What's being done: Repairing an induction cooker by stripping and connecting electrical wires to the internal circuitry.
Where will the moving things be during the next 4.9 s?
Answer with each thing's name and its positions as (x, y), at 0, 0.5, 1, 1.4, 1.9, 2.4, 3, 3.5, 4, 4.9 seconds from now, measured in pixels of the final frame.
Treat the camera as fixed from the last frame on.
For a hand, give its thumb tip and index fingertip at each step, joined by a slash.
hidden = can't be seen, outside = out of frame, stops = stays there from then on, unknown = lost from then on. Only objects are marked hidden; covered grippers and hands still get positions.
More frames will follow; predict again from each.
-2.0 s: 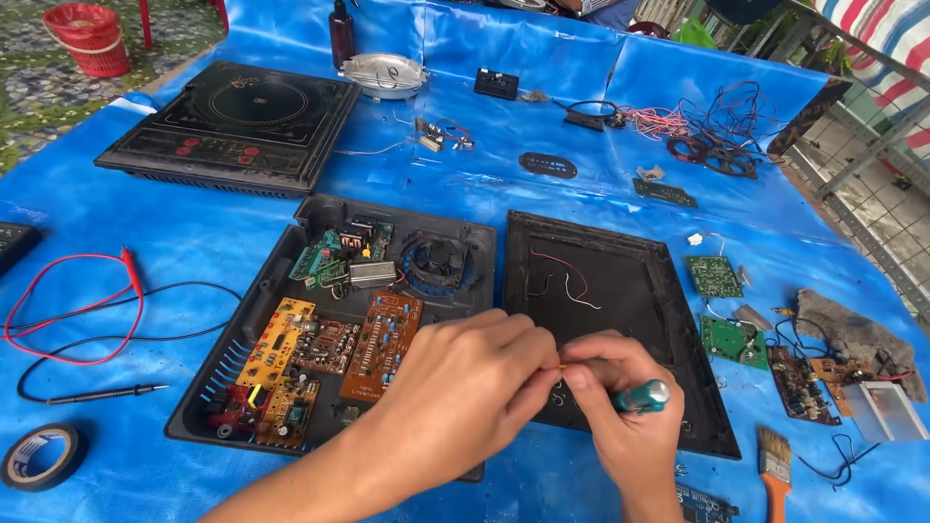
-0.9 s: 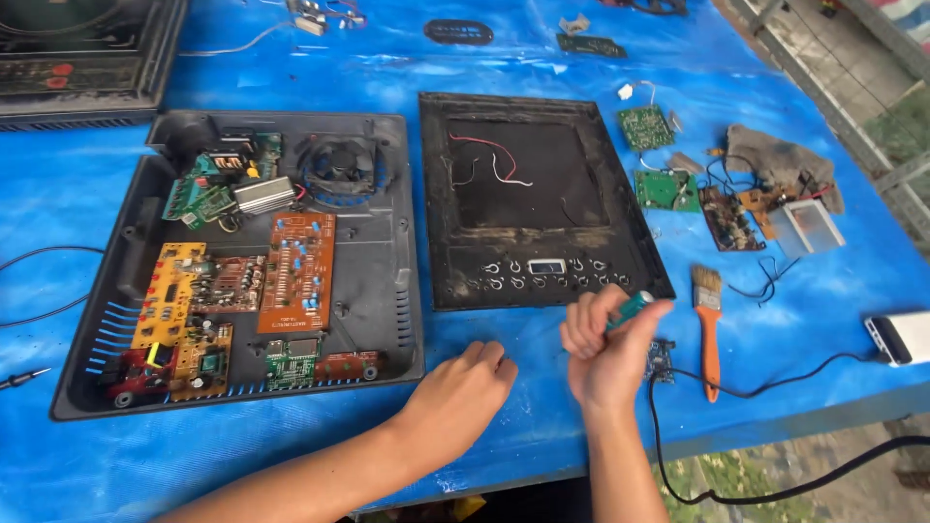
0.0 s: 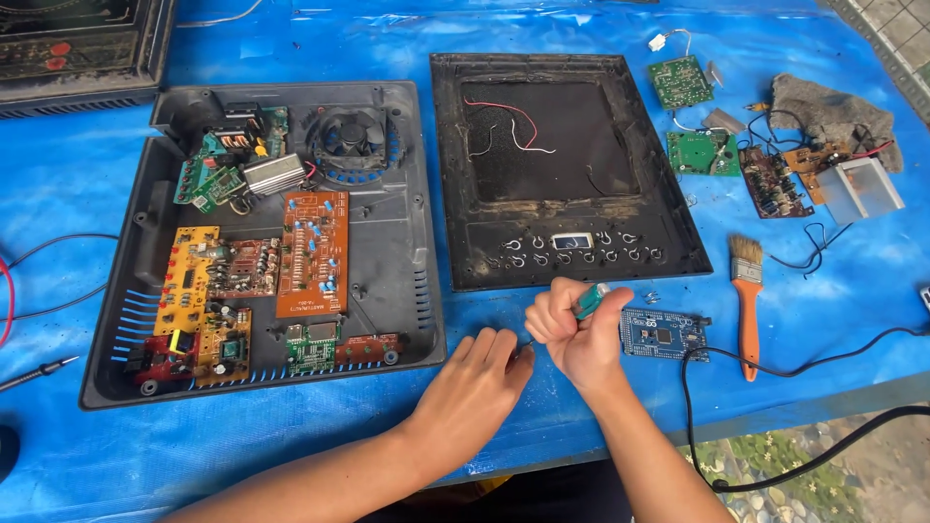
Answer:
left hand: (495, 369)/(515, 355) (498, 369)/(513, 358) (514, 371)/(511, 362) (513, 370)/(508, 369) (514, 372)/(507, 373) (515, 373)/(509, 374) (515, 371)/(506, 375) (514, 370)/(510, 371) (496, 363)/(506, 361) (492, 367)/(515, 351)
right hand: (623, 292)/(572, 330) (626, 298)/(573, 333) (635, 299)/(577, 336) (606, 308)/(565, 342) (629, 303)/(573, 342) (619, 304)/(568, 342) (620, 304)/(568, 341) (608, 312)/(562, 344) (626, 296)/(571, 326) (609, 308)/(567, 334)

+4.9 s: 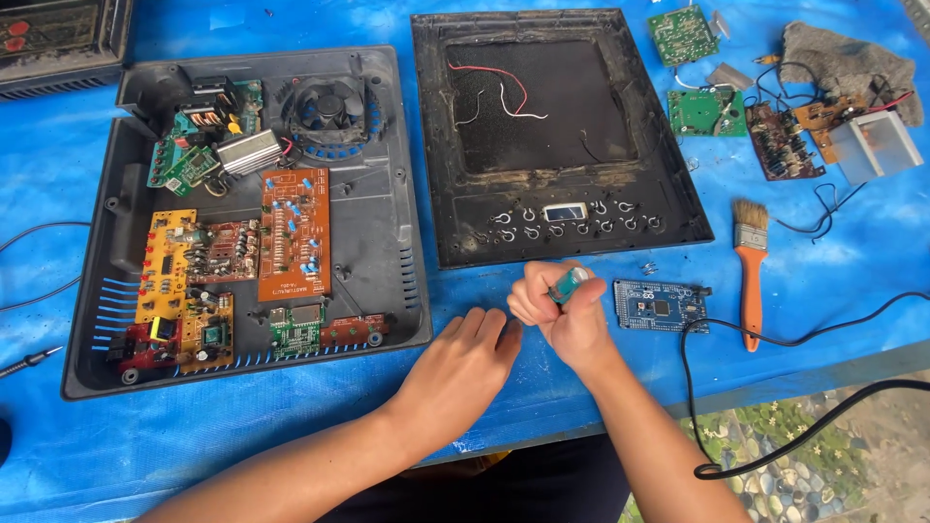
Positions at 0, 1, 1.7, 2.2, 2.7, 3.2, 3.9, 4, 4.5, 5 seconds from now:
green-handled screwdriver: (564, 288) (578, 271) (564, 295) (558, 317) (564, 316) (566, 305) (554, 303) (552, 304) (611, 286) (619, 286)
left hand: (481, 349)/(504, 332) (486, 347)/(500, 339) (501, 346)/(499, 351) (517, 359)/(501, 371) (511, 356)/(498, 370) (529, 352)/(504, 358) (499, 352)/(506, 344) (498, 352)/(507, 346) (495, 353)/(513, 341) (505, 356)/(530, 319)
right hand: (594, 287)/(555, 314) (613, 263)/(562, 302) (594, 291)/(552, 320) (586, 317)/(549, 334) (590, 314)/(549, 336) (592, 304)/(546, 329) (589, 293)/(533, 318) (587, 295)/(530, 317) (654, 284)/(588, 301) (672, 287)/(602, 304)

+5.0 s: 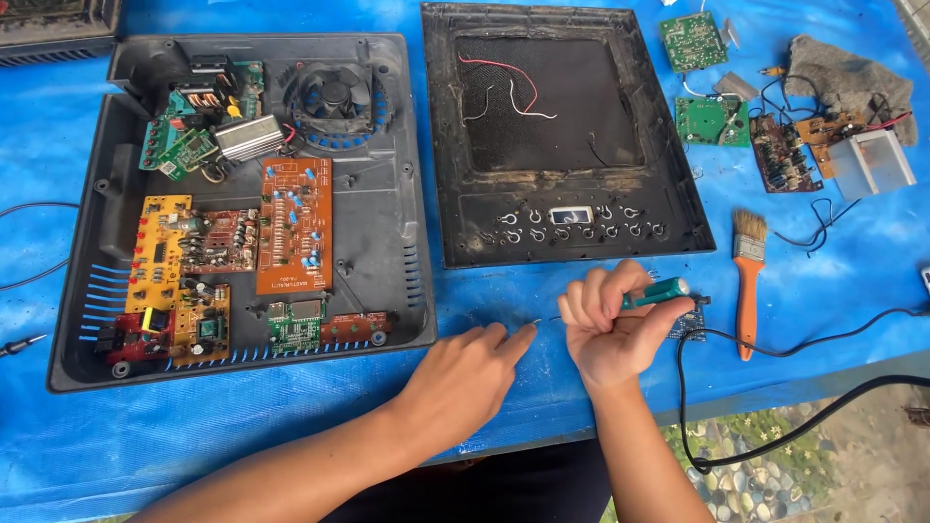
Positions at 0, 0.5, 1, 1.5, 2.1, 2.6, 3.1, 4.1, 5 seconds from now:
green-handled screwdriver: (629, 299) (605, 295) (603, 294) (583, 286) (590, 292) (597, 315) (604, 304) (583, 317) (613, 328)
right hand: (684, 304)/(610, 316) (650, 295)/(588, 315) (648, 297)/(586, 317) (613, 283)/(569, 313) (625, 291)/(574, 318) (563, 300)/(573, 329) (563, 278)/(574, 324) (546, 288)/(557, 332) (562, 296)/(553, 328)

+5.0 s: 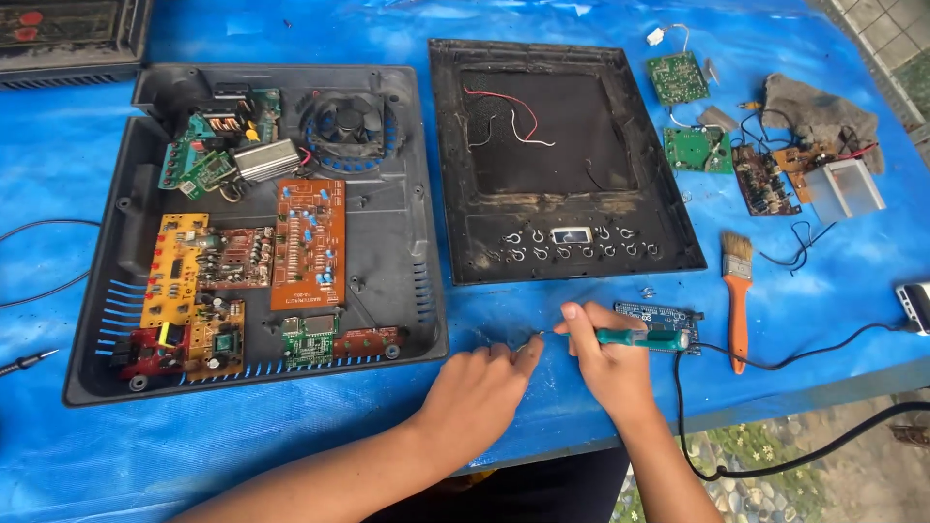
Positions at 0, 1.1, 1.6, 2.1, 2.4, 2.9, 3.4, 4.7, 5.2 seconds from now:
green-handled screwdriver: (618, 337) (595, 368) (586, 359) (578, 366) (561, 377) (569, 372) (588, 368) (593, 378) (606, 359)
left hand: (508, 373)/(535, 337) (508, 376)/(540, 334) (507, 373)/(536, 331) (511, 372)/(531, 343) (516, 374)/(526, 362) (507, 378)/(531, 346) (505, 383)/(537, 330) stops
right hand: (570, 308)/(560, 338) (543, 334)/(572, 361) (537, 328)/(567, 353) (538, 329)/(558, 357) (531, 338)/(553, 363) (536, 334)/(556, 361) (545, 330)/(559, 363) (545, 338)/(565, 373) (558, 318)/(567, 365)

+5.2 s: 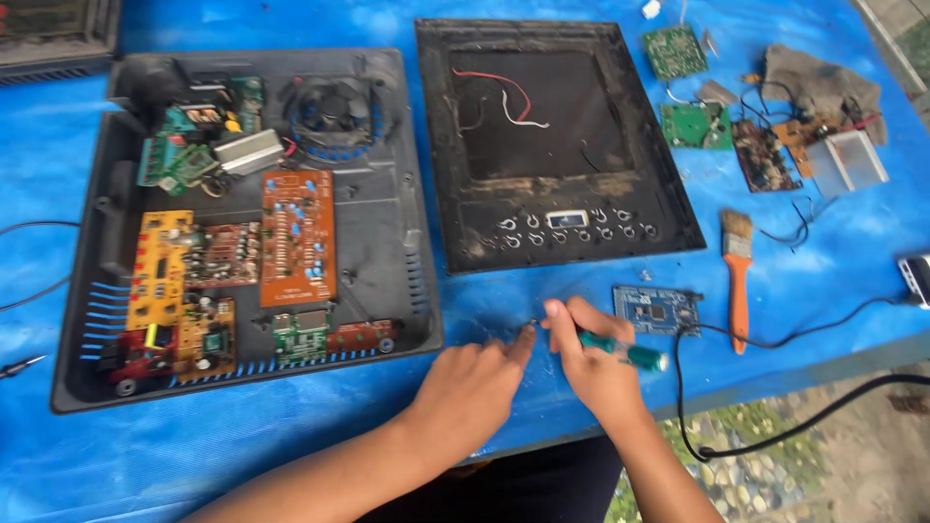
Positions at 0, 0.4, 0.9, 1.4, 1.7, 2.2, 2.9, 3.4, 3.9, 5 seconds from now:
green-handled screwdriver: (602, 344) (610, 343) (607, 339) (607, 338) (590, 353) (584, 367) (588, 359) (596, 356) (585, 360) (618, 356)
short thin wire piece: (532, 323) (531, 323) (530, 321) (530, 322) hidden hidden hidden hidden hidden (536, 342)
left hand: (499, 371)/(528, 323) (497, 368)/(529, 324) (500, 368)/(529, 324) (499, 366)/(529, 324) (491, 369)/(530, 321) (497, 370)/(510, 321) (518, 372)/(509, 386) (541, 373)/(526, 393) (544, 358)/(545, 362) (539, 370)/(527, 389)
right hand: (552, 304)/(562, 351) (551, 305)/(561, 348) (547, 304)/(559, 349) (547, 303)/(559, 348) (537, 314)/(570, 347) (530, 325)/(567, 351) (532, 321)/(566, 347) (536, 318)/(569, 348) (534, 318)/(562, 346) (561, 309)/(561, 330)

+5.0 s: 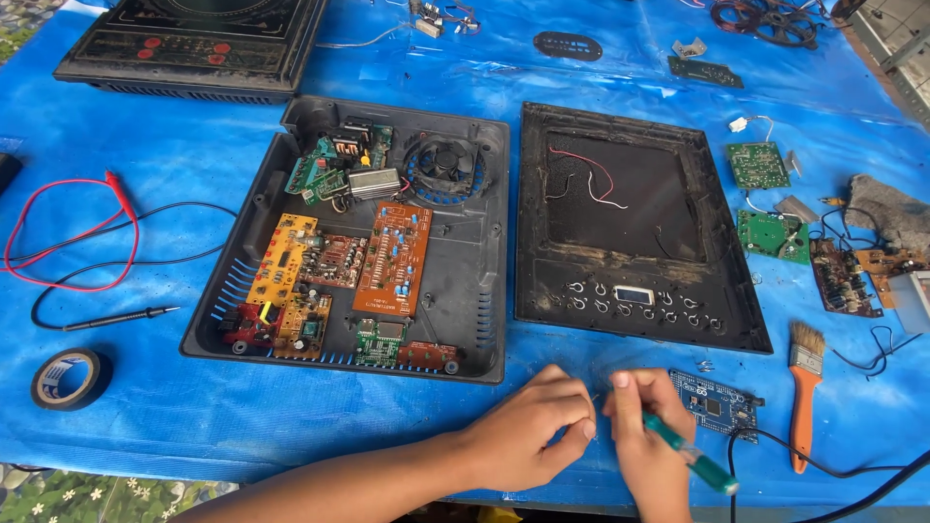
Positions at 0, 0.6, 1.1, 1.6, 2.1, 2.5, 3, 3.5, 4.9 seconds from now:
green-handled screwdriver: (671, 437) (689, 427) (692, 429) (700, 367) (679, 363) (679, 363) (674, 361) (684, 371) (663, 365)
left hand: (595, 424)/(578, 442) (584, 458)/(583, 455) (598, 465)/(592, 460) (600, 460)/(588, 459) (602, 462)/(588, 461) (601, 461)/(588, 460) (602, 460)/(588, 461) (604, 459)/(588, 460) (627, 426)/(601, 435)
right hand: (619, 377)/(616, 397) (713, 408)/(649, 369) (734, 424)/(653, 367) (738, 361)/(681, 384) (709, 354)/(659, 380) (711, 356)/(659, 381) (701, 357)/(651, 380) (715, 370)/(661, 393) (663, 360)/(636, 394)

